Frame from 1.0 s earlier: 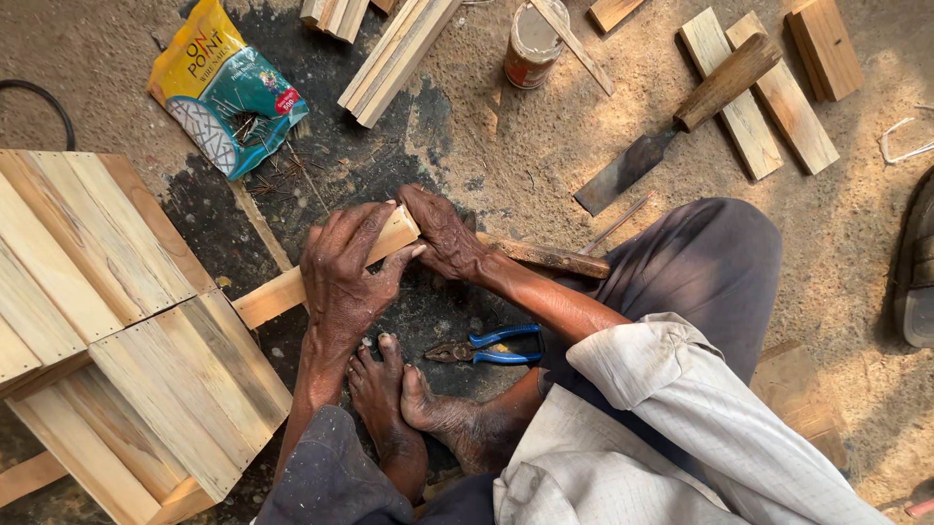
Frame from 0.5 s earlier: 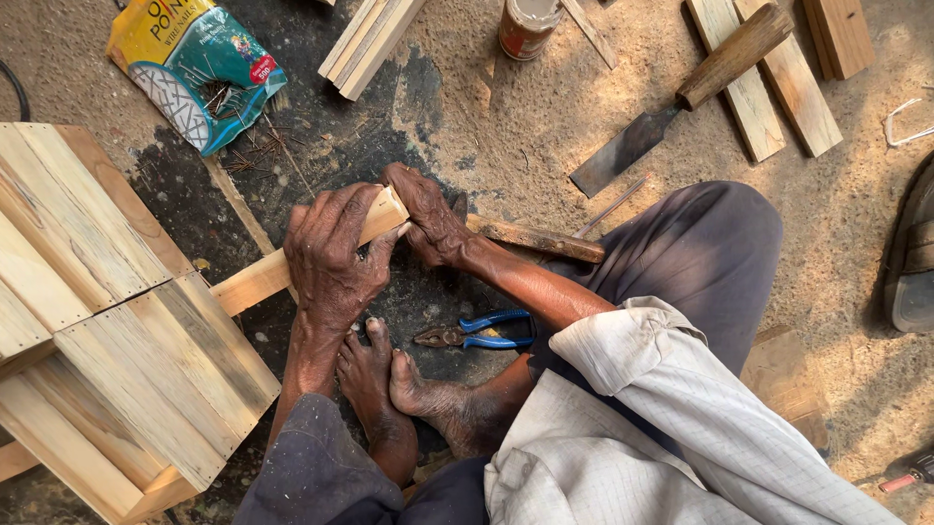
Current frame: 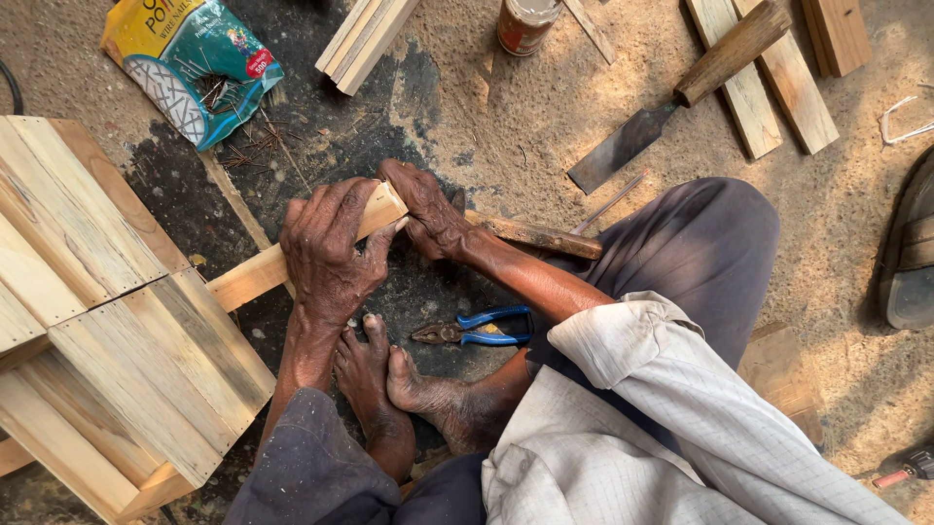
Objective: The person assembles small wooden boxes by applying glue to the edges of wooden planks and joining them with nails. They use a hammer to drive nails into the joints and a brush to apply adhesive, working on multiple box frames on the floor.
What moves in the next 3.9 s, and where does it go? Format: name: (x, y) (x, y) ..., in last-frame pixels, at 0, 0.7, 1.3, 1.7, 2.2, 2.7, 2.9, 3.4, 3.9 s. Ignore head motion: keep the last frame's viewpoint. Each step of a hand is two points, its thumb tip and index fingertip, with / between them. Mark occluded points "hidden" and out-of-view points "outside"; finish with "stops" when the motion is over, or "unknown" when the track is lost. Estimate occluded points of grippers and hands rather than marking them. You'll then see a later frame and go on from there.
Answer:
narrow light wooden frame piece: (304, 249) (317, 242) (305, 249) (303, 247) (310, 237) (329, 221) (333, 216) stops
wooden-handled hammer: (522, 233) (522, 233) (522, 233) (522, 233) (522, 233) (521, 217) (527, 211) (537, 165) (476, 191)
left hand: (392, 226)/(372, 182) (412, 218)/(385, 174) (403, 217)/(372, 180) (401, 216)/(371, 179) (405, 208)/(378, 170) (428, 192)/(404, 151) (436, 188)/(410, 146) (444, 180)/(419, 140) (439, 184)/(415, 150)
right hand: (362, 218)/(382, 191) (403, 217)/(388, 163) (400, 213)/(382, 175) (399, 212)/(379, 175) (403, 236)/(394, 168) (506, 222)/(495, 156) (517, 227)/(509, 162) (535, 213)/(555, 140) (505, 213)/(489, 178)

